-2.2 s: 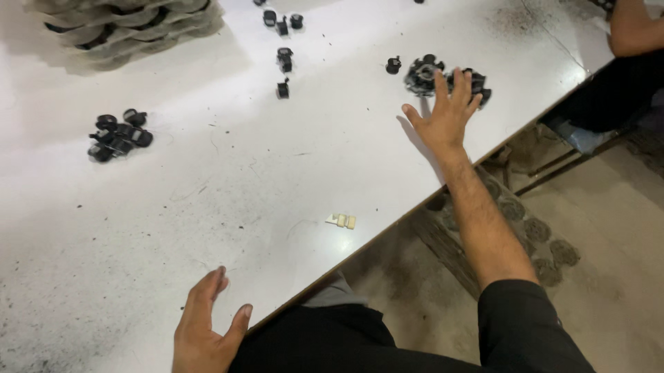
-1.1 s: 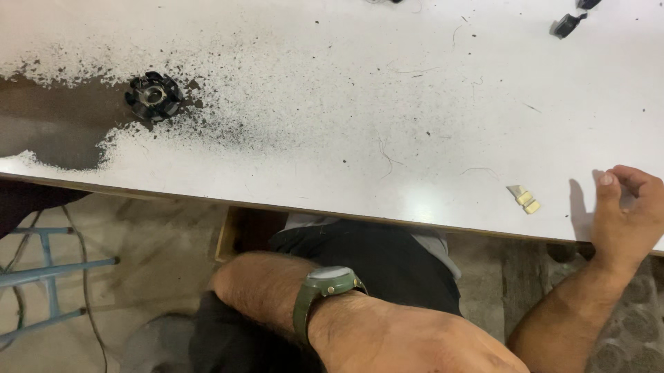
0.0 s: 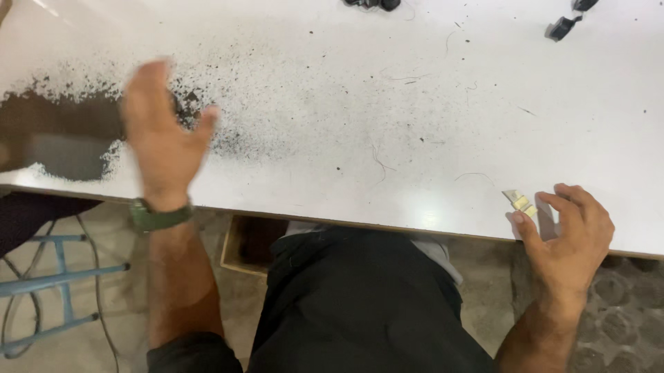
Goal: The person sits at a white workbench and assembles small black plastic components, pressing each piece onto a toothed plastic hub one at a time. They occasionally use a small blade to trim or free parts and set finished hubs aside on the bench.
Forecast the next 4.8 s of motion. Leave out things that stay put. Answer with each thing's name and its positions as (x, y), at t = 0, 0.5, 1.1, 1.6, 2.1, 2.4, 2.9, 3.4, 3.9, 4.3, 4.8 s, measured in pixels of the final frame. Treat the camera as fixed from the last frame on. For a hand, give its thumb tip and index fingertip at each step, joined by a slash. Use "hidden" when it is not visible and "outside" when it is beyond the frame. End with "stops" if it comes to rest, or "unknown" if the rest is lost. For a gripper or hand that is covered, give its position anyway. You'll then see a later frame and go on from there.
small blade with taped handle: (520, 202) (507, 206) (312, 261) (450, 206) (411, 211) (409, 221) (404, 220) (410, 222) (408, 220) (419, 220) (418, 219)
black toothed hub: (178, 107) (252, 131) (308, 140) (387, 214) (392, 209) (395, 210) (391, 209) (394, 207) (396, 208) (391, 216) (397, 219)
left hand: (218, 110)/(164, 55) (263, 161)/(200, 90) (316, 162)/(292, 100) (396, 245)/(382, 187) (382, 196)/(377, 182) (393, 213)/(388, 200) (389, 214)/(390, 204) (395, 210)/(389, 205) (393, 211)/(391, 206) (388, 205)/(390, 186) (403, 187)/(398, 185)
right hand: (516, 213)/(545, 206) (500, 216)/(523, 220) (319, 267)/(335, 257) (447, 217)/(465, 205) (410, 212)/(422, 201) (407, 222)/(418, 213) (405, 224)/(409, 217) (408, 222)/(412, 213) (408, 225)/(410, 216) (415, 221)/(422, 213) (415, 220)/(422, 212)

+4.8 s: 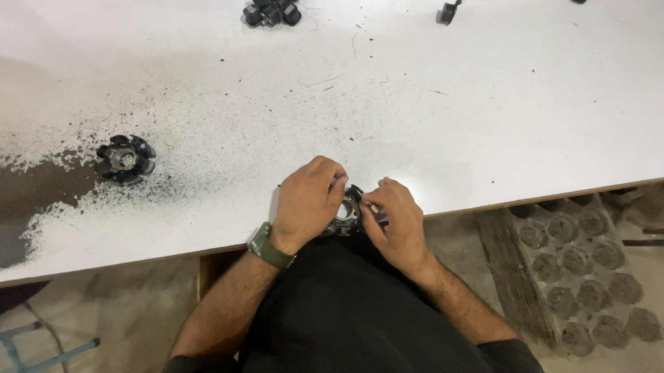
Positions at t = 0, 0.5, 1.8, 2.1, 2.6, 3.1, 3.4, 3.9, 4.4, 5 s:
small blade with taped handle: (370, 206) (377, 199) (357, 206) (424, 169) (420, 170) (382, 202) (358, 200) (348, 201) (353, 203) (354, 208)
black toothed hub: (343, 210) (348, 210) (350, 209) (416, 161) (456, 125) stops
black toothed hub: (126, 160) (126, 160) (126, 160) (136, 152) (229, 173) (327, 201) (333, 200) (328, 200) (330, 201) (329, 207)
left hand: (343, 179)/(339, 178) (345, 206)/(346, 197) (339, 213)/(338, 206) (194, 147)/(128, 125) (241, 195)/(187, 130) (349, 223)/(322, 177) (333, 199)/(328, 188) (328, 204)/(324, 195) (330, 200)/(324, 196) (322, 198)/(315, 191)
right hand: (363, 207)/(366, 197) (367, 201)/(370, 191) (360, 217)/(358, 209) (415, 170)/(421, 162) (417, 172)/(423, 165) (383, 210)/(389, 201) (353, 203)/(355, 192) (345, 204)/(343, 194) (348, 205)/(349, 196) (349, 208)/(349, 198)

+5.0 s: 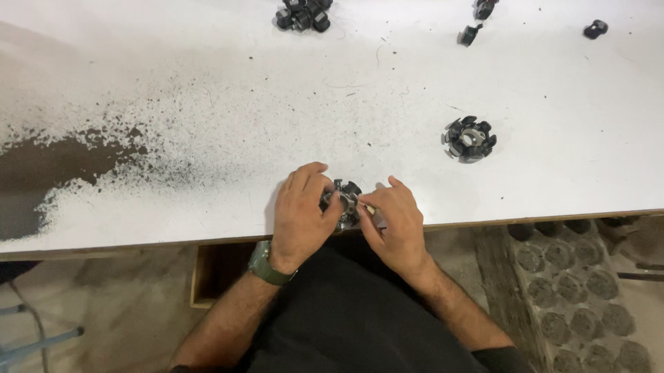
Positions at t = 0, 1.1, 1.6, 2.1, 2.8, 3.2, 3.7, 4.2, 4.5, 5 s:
small blade with taped handle: (366, 207) (366, 207) (363, 208) (363, 208) (353, 202) (384, 202) (390, 188) (479, 135) (599, 123) (362, 177)
black toothed hub: (469, 139) (469, 139) (469, 139) (469, 139) (469, 139) (469, 139) (469, 139) (478, 135) (604, 81) hidden
black toothed hub: (341, 204) (349, 201) (344, 203) (345, 204) (343, 203) (367, 200) (391, 188) (466, 146) (579, 91) hidden
left hand: (336, 195)/(329, 187) (337, 191)/(340, 184) (335, 195)/(336, 189) (333, 199)/(334, 191) (331, 202)/(331, 196) (290, 178)/(279, 160) (339, 205)/(333, 183) (331, 213)/(328, 193) (329, 207)/(327, 192) (288, 173)/(284, 163)
right hand: (361, 206)/(362, 197) (358, 209)/(360, 200) (354, 209)/(356, 199) (355, 210)/(356, 201) (350, 209)/(350, 202) (374, 202)/(376, 195) (375, 216)/(380, 195) (460, 161)/(471, 142) (548, 129)/(583, 105) (364, 202)/(345, 182)

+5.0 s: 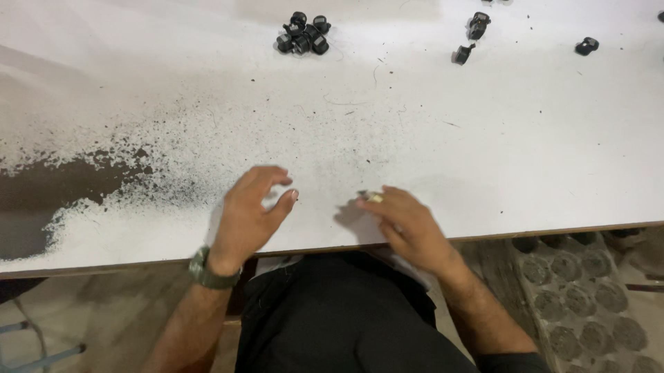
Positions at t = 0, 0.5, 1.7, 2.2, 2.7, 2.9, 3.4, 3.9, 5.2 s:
small blade with taped handle: (370, 197) (403, 187) (399, 202) (345, 203) (361, 219) (371, 213) (355, 250) (351, 247) (349, 249)
small black plastic bobbin: hidden hidden (327, 212) (329, 224) (342, 228) (338, 228) stops
left hand: (297, 193)/(292, 184) (321, 36)/(314, 0) (328, 216)/(328, 201) (318, 237)/(317, 227) (335, 240)/(335, 229) (332, 239)/(329, 230) stops
right hand: (373, 221)/(354, 202) (405, 194)/(403, 179) (402, 213)/(398, 204) (337, 244)/(340, 213) (345, 241)/(355, 225) (353, 243)/(364, 224) (350, 247)/(352, 243) (348, 248)/(349, 242) (344, 243)/(342, 238)

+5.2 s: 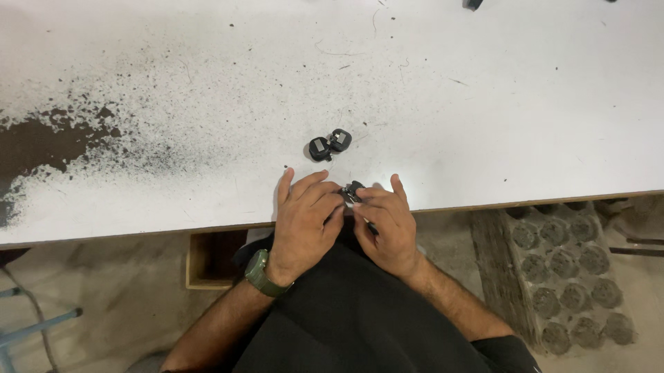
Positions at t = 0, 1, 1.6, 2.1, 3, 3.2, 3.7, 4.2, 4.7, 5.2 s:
small blade with taped handle: (365, 219) (371, 183) (370, 186) (369, 226) (412, 157) (408, 162) (365, 174) (369, 180) (368, 217) (368, 221)
small black plastic bobbin: (352, 193) (367, 199) (364, 202) (358, 204) (514, 42) outside stops
small black plastic bobbin: (320, 148) (320, 148) (320, 148) (320, 148) (320, 148) (328, 159) (346, 197) (352, 194) stops
left hand: (340, 208)/(342, 200) (339, 209)/(338, 203) (338, 208)/(333, 201) (341, 214)/(337, 211) (318, 167)/(299, 129) (332, 170)/(328, 144) (335, 193)/(351, 171) (345, 208)/(347, 196) (342, 210)/(341, 201) (347, 210)/(347, 206)
right hand: (358, 212)/(358, 207) (356, 213)/(361, 193) (355, 217)/(361, 195) (362, 226)/(363, 216) (416, 168)/(421, 156) (410, 180)/(399, 171) (354, 211)/(358, 187) (353, 210)/(365, 191) (362, 220)/(365, 212) (362, 220)/(365, 212)

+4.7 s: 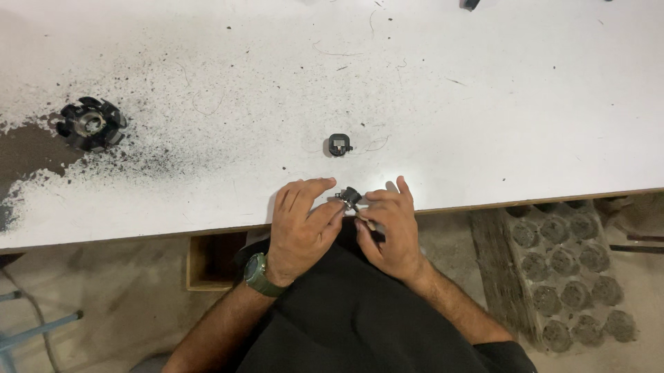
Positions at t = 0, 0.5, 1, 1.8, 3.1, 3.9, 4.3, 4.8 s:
small blade with taped handle: (366, 219) (367, 223) hidden hidden hidden (371, 203) (369, 219) (459, 145)
small black plastic bobbin: (350, 197) (352, 198) (347, 195) (348, 195) (349, 201) (356, 199) (357, 199) (473, 82)
left hand: (340, 212)/(339, 203) (345, 212)/(346, 209) (338, 210)/(337, 203) (329, 197)/(340, 173) (333, 212)/(332, 202) (343, 210)/(336, 206) (345, 209)/(338, 206) (313, 174)/(318, 134)
right hand: (361, 222)/(363, 214) (361, 222)/(363, 214) (356, 222)/(358, 219) (351, 212)/(358, 187) (350, 214)/(359, 197) (366, 216)/(364, 209) (362, 216)/(363, 210) (450, 152)/(456, 143)

